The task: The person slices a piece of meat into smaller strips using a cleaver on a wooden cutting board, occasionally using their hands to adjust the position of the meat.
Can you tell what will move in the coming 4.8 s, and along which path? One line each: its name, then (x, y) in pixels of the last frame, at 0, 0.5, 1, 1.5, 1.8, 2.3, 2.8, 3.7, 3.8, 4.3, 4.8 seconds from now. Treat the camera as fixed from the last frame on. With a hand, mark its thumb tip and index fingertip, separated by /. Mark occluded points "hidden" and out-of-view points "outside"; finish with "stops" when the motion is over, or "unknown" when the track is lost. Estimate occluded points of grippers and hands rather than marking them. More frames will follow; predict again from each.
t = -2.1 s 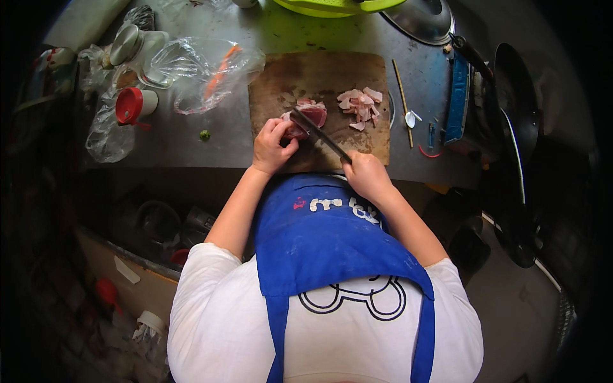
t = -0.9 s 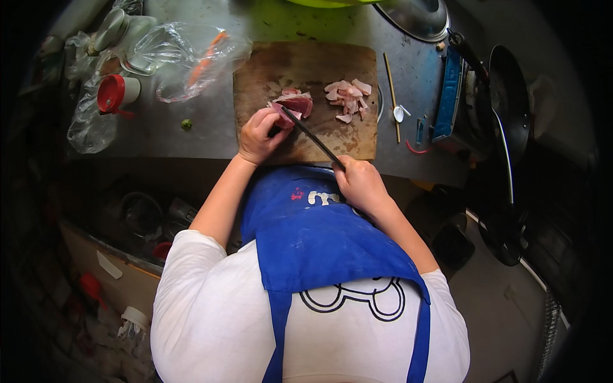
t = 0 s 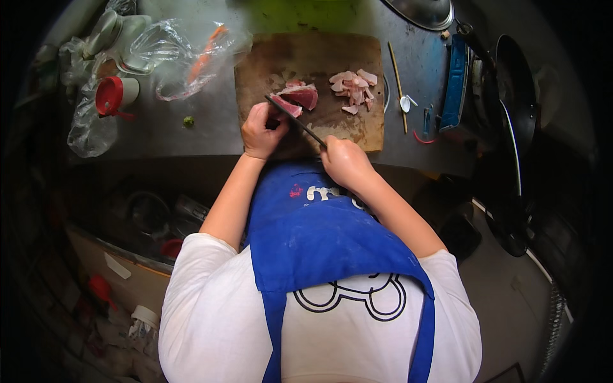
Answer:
metal cleaver: (293, 122) (277, 107) (307, 120) (288, 117) (273, 99) (293, 127) (269, 108) (290, 117) (297, 114) (272, 109) (293, 127)
lean red meat: (278, 117) (272, 116) (259, 114) (268, 120) (272, 129) (271, 122) (267, 124) (271, 121) (271, 118) (271, 130) (273, 122)
left hand: (284, 117)/(278, 110) (278, 116)/(271, 112) (248, 112)/(247, 105) (270, 125)/(266, 111) (278, 133)/(277, 123) (275, 124)/(275, 113) (273, 124)/(272, 115) (267, 128)/(271, 117) (268, 127)/(271, 117) (273, 136)/(277, 126) (276, 124)/(277, 114)
right hand: (325, 150)/(332, 151) (309, 134)/(313, 137) (338, 150)/(344, 156) (316, 142)/(323, 146) (301, 125)/(308, 129) (324, 157)/(330, 157) (305, 133)/(309, 134) (319, 143)/(323, 147) (324, 144)/(329, 147) (306, 136)/(311, 142) (327, 155)/(332, 157)

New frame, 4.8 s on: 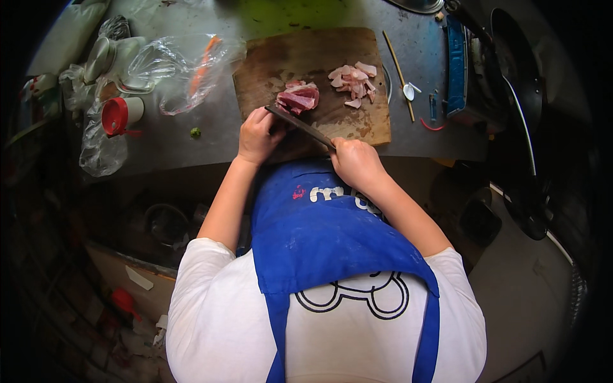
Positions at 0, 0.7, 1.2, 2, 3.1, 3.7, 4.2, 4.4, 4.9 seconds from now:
metal cleaver: (298, 126) (299, 117) (274, 109) (311, 123) (295, 123) (262, 105) (296, 126) (294, 129) (279, 118)
lean red meat: (278, 124) (280, 120) (274, 122) (274, 116) (277, 119) (271, 112) (281, 117) (285, 115) (276, 109)
left hand: (280, 126)/(280, 115) (281, 121)/(279, 111) (278, 123)/(277, 114) (269, 120)/(268, 110) (278, 121)/(278, 113) (276, 121)/(275, 112) (277, 123)/(275, 113) (276, 122)/(274, 113) (259, 113)/(254, 106)
right hand: (335, 151)/(340, 153) (331, 144)/(337, 146) (314, 135)/(316, 138) (342, 149)/(348, 154) (331, 147)/(337, 148) (303, 131)/(304, 133) (332, 151)/(339, 154) (332, 152)/(337, 154) (316, 138)/(319, 141)

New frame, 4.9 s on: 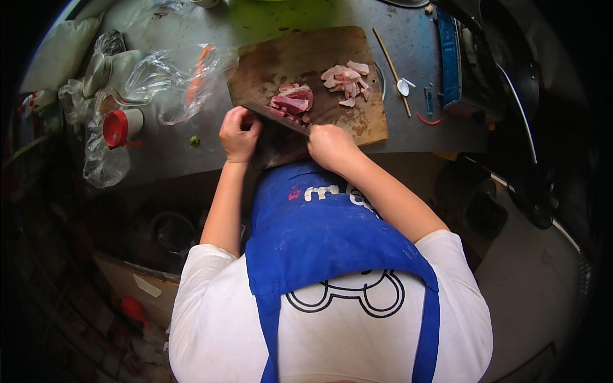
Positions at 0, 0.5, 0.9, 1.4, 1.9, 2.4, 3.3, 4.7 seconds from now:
metal cleaver: (276, 123) (286, 127) (259, 110) (290, 127) (261, 108) (290, 124) (289, 127) (265, 106)
lean red meat: (273, 114) (281, 117) (272, 111) (285, 119) (273, 110) (288, 119) (292, 121) (286, 114)
left hand: (256, 118)/(251, 112) (272, 123)/(269, 116) (266, 123)/(263, 115) (271, 123)/(269, 117) (276, 125)/(273, 119) (273, 121)/(271, 117) (275, 125)/(274, 121) (280, 128)/(277, 122)
right hand: (314, 140)/(317, 143) (322, 150)/(328, 153) (299, 134)/(300, 136) (326, 152)/(334, 155) (298, 133)/(302, 135) (325, 150)/(333, 153) (325, 152)/(333, 154) (295, 134)/(303, 135)

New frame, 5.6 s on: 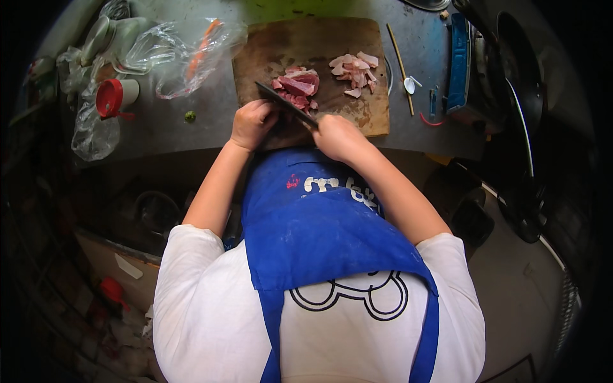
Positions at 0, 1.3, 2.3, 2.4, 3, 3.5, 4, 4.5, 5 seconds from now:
metal cleaver: (285, 105) (320, 118) (287, 129) (285, 129) (294, 118) (302, 112) (301, 123) (327, 122) (291, 117)
lean red meat: (295, 102) hidden (294, 104) (294, 104) (298, 97) (307, 82) (302, 82) stops
fat-edged piece of meat: (301, 81) (304, 80) (301, 83) (302, 78) (284, 53) (295, 51) (282, 48) (268, 89) (271, 122)
left hand: (275, 113)/(278, 108) (301, 93)/(304, 87) (297, 89)/(288, 82) (294, 84)/(285, 82) (278, 62)/(275, 63) (286, 62)/(288, 45) (277, 53)/(282, 45) (266, 96)/(270, 83) (270, 131)/(271, 116)
right hand: (317, 134)/(325, 137) (364, 121)/(356, 107) (330, 142)/(327, 133) (327, 142)/(325, 133) (330, 131)/(330, 124) (342, 135)/(340, 119) (337, 147)/(337, 134) (356, 152)/(354, 145) (329, 141)/(328, 132)

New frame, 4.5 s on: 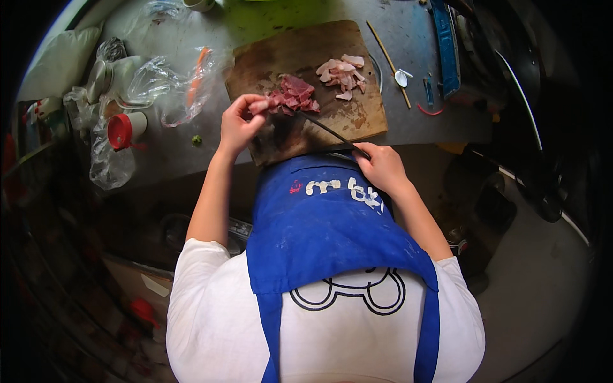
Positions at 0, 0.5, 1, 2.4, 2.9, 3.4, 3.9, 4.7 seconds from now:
metal cleaver: (324, 128) (288, 128) (303, 118) (292, 130) (293, 113) (292, 131) (267, 111) (262, 119)
fat-edged piece of meat: (263, 105) (271, 136) (278, 133) (279, 135) (267, 123) (273, 132) (270, 135) (265, 129)
left hand: (262, 113)/(264, 100) (272, 144)/(270, 131) (276, 148)/(277, 135) (281, 138)/(280, 122) (270, 125)/(267, 115) (276, 131)/(272, 119) (275, 133)/(272, 119) (271, 133)/(267, 121)
right hand: (356, 154)/(354, 147) (327, 146)/(326, 138) (334, 143)/(335, 140) (330, 149)/(332, 147) (324, 133)/(327, 129) (330, 151)/(334, 151) (303, 130)/(308, 132) (301, 139)/(302, 142)

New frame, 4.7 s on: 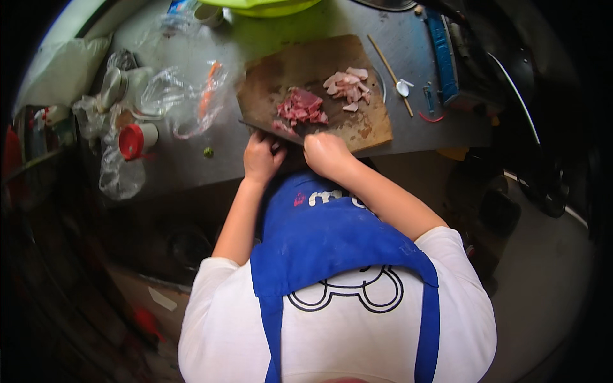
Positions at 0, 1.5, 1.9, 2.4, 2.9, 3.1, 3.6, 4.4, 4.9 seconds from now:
metal cleaver: (272, 133) (259, 123) (270, 115) (271, 111) (273, 112) (272, 111) (277, 122) (296, 118) (290, 138)
fat-edged piece of meat: (275, 144) hidden hidden hidden hidden hidden hidden (280, 129) (279, 129)
left hand: (281, 147)/(277, 135) (268, 130)/(256, 120) (275, 125)/(274, 117) (277, 121)/(279, 115) (279, 128)/(279, 121) (279, 128)/(279, 122) (280, 136)/(285, 127) (280, 131)/(281, 121) (280, 136)/(274, 124)
right hand: (311, 151)/(312, 154) (292, 149)/(291, 140) (300, 143)/(302, 139) (296, 139)/(301, 136) (297, 140)/(301, 138) (298, 140)/(301, 141) (296, 147)/(299, 149) (320, 143)/(323, 142) (320, 163)/(322, 157)

